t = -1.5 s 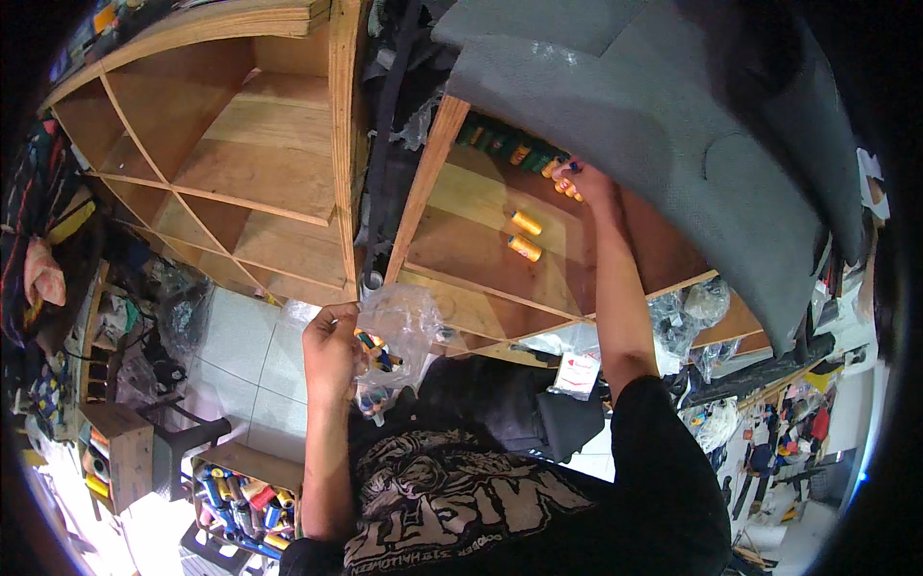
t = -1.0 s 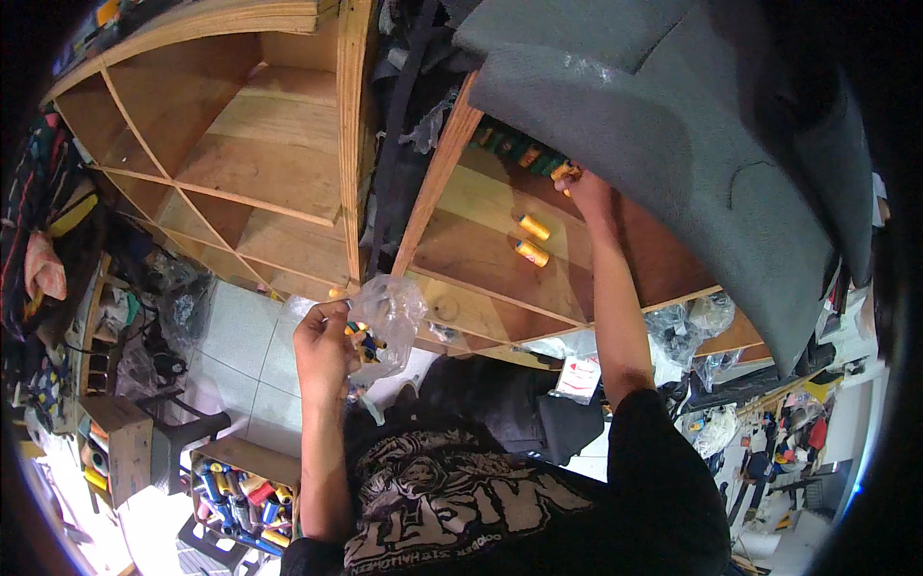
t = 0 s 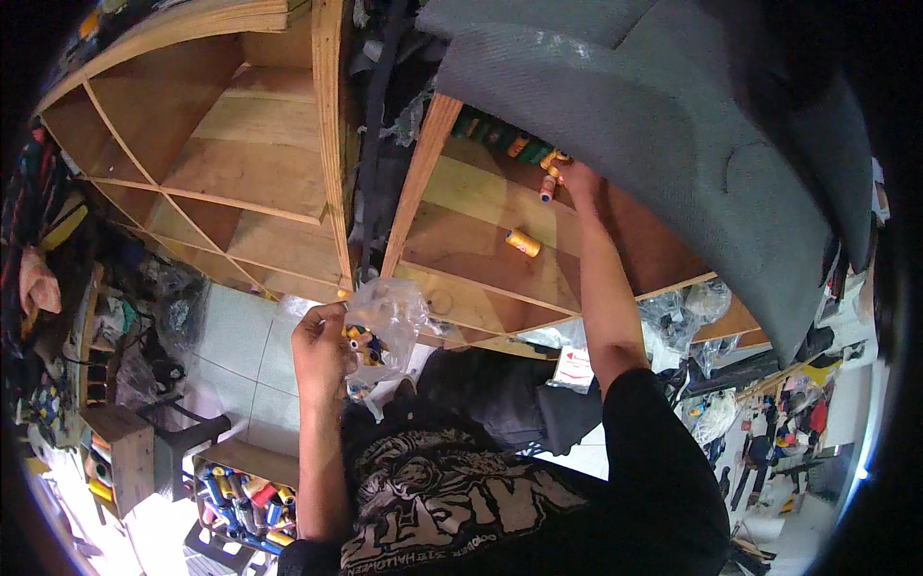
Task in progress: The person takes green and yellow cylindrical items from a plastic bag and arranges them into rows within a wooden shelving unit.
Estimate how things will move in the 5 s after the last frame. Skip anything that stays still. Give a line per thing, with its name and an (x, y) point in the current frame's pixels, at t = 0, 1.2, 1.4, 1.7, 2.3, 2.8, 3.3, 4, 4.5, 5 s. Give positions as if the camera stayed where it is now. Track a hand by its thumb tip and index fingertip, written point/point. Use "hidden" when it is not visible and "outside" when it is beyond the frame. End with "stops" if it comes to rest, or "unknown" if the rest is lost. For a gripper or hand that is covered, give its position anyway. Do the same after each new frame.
clear plastic bag of thread spools: (382, 333) (365, 326) (363, 326) (368, 324) (365, 328) (357, 325) (367, 324) (357, 329) (386, 344) (383, 363)
yellow thread spool: (548, 187) (548, 187) (548, 187) (544, 184) (546, 166) (548, 167) (553, 170) hidden hidden hidden
yellow thread spool: (524, 243) (524, 243) (524, 243) (524, 243) (524, 243) (524, 243) (520, 216) (532, 161) (525, 163) (525, 163)
left hand: (337, 310)/(346, 311) (320, 309)/(329, 313) (319, 306)/(327, 313) (323, 301)/(332, 306) (319, 308)/(328, 313) (315, 307)/(323, 310) (322, 304)/(330, 307) (315, 309)/(323, 312) (350, 313)/(356, 314) (470, 372)/(466, 364)
right hand: (558, 154)/(575, 142) (547, 170)/(562, 166) (551, 154)/(562, 147) (536, 180)/(545, 186) (550, 161)/(551, 158) (554, 162)/(558, 157) (525, 214)/(535, 204) (536, 146)/(550, 138) (345, 358)/(335, 345) (376, 312)/(374, 312)

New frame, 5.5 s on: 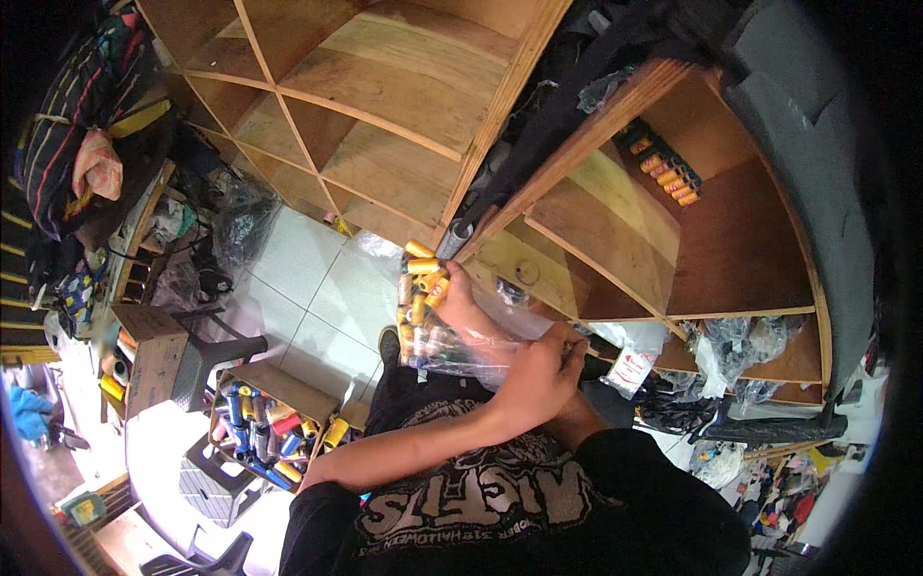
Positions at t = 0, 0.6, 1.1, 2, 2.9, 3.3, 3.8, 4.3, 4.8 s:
clear plastic bag of thread spools: (454, 320) (447, 340) (517, 306) (488, 283) (481, 281) (475, 282) (469, 282) (464, 276) (462, 283)
yellow thread spool: hidden hidden (499, 330) (607, 196) stops
yellow thread spool: hidden hidden (521, 327) (624, 226) (629, 226) (629, 226) (629, 226) (642, 194) (632, 149)
yellow thread spool: hidden hidden hidden hidden (660, 231) (644, 156) (650, 153) hidden hidden
left hand: (580, 349)/(577, 339) (583, 359)/(580, 349) (488, 260)/(494, 265) (449, 237)/(454, 246) (438, 237)/(443, 244) (428, 242)/(435, 249) (421, 243)/(429, 249) (415, 238)/(422, 245) (413, 247)/(421, 253)
right hand: (447, 260)/(431, 260) (390, 306)/(386, 315) (509, 346)/(497, 317) (621, 207)/(641, 191) (662, 238)/(667, 219) (642, 154)/(651, 141) (649, 152)/(661, 142) (641, 193)/(644, 178) (630, 146)/(637, 127)

